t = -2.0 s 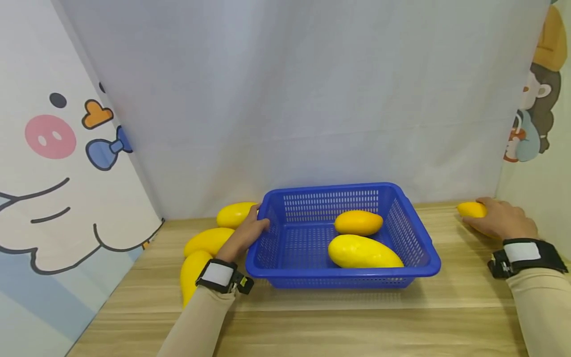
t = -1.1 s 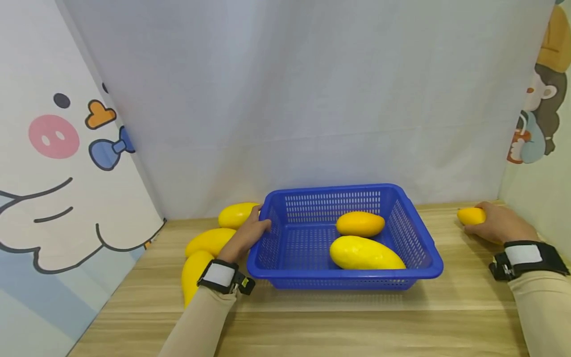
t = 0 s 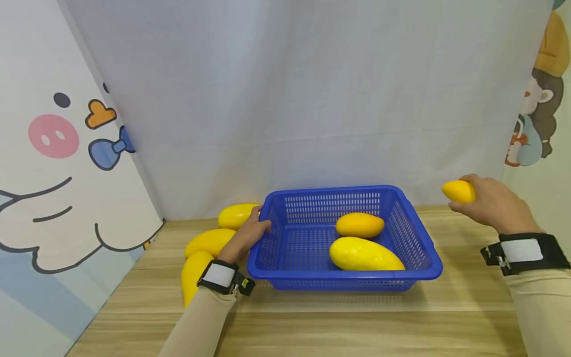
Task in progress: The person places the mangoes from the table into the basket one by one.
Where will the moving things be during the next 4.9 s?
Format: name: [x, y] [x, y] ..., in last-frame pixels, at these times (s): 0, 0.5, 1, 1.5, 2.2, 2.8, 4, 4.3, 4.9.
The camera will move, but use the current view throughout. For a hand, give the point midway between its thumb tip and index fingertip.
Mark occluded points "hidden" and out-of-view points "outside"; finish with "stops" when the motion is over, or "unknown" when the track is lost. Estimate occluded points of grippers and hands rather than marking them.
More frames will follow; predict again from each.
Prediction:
small orange-yellow mango: [461, 192] [454, 184] [448, 180] [437, 179] [408, 185] [395, 185] [365, 191] [355, 187] [343, 194]
right hand: [443, 191] [434, 183] [428, 179] [418, 177] [390, 183] [377, 183] [350, 189] [341, 186] [331, 192]

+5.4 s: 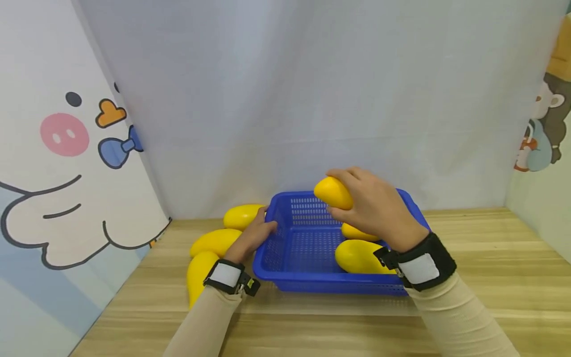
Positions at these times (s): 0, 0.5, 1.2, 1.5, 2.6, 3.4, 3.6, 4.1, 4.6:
small orange-yellow mango: [335, 193] [325, 196] [326, 201] [326, 204] [319, 200] [307, 208] [307, 212] [305, 213] [301, 217]
right hand: [323, 192] [314, 194] [315, 200] [314, 203] [308, 200] [298, 207] [297, 210] [296, 212] [294, 216]

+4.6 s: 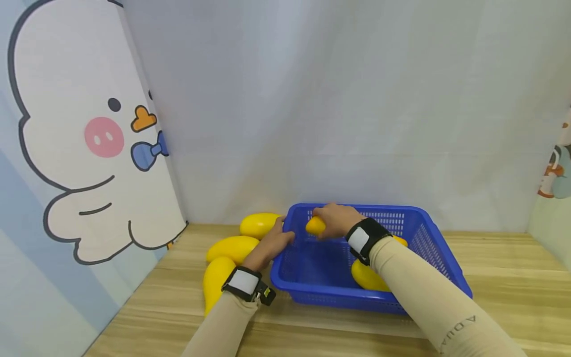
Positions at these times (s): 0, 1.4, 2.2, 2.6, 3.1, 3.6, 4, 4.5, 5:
small orange-yellow mango: [318, 227] [327, 244] [328, 242] [327, 243] [328, 241] [330, 241] stops
right hand: [310, 226] [314, 241] [315, 238] [316, 238] [318, 237] [320, 237] [320, 237] [318, 236] [313, 226]

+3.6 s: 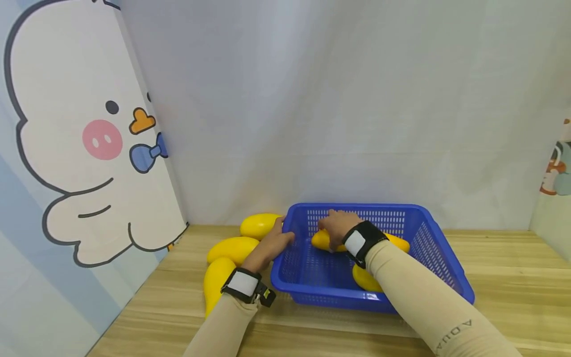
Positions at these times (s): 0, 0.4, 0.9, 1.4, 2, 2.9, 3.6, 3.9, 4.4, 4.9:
right hand: [320, 237] [320, 237] [318, 236] [313, 226] [312, 203] [312, 207] [316, 205] [316, 201] [320, 198] [342, 197]

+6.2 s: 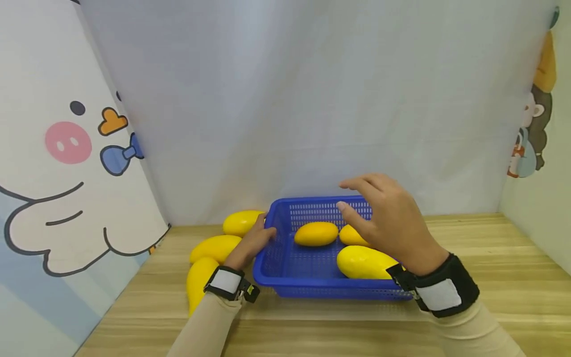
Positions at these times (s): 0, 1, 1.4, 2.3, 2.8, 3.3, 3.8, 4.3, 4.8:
right hand: [334, 198] [362, 199] [372, 197] [388, 193] [394, 192] [398, 195] [400, 198] [397, 203] [396, 208]

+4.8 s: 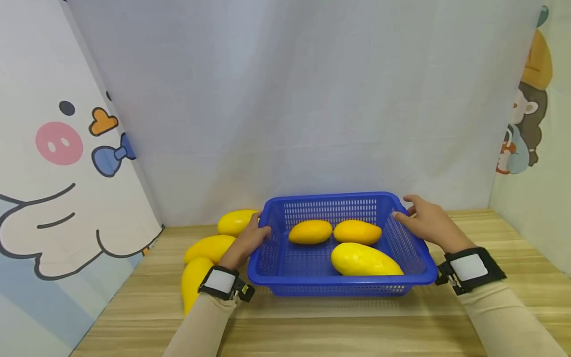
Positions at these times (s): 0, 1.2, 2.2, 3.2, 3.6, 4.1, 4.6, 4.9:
left hand: [264, 220] [264, 219] [264, 219] [235, 187] [233, 183] [222, 190] [213, 193] [209, 195]

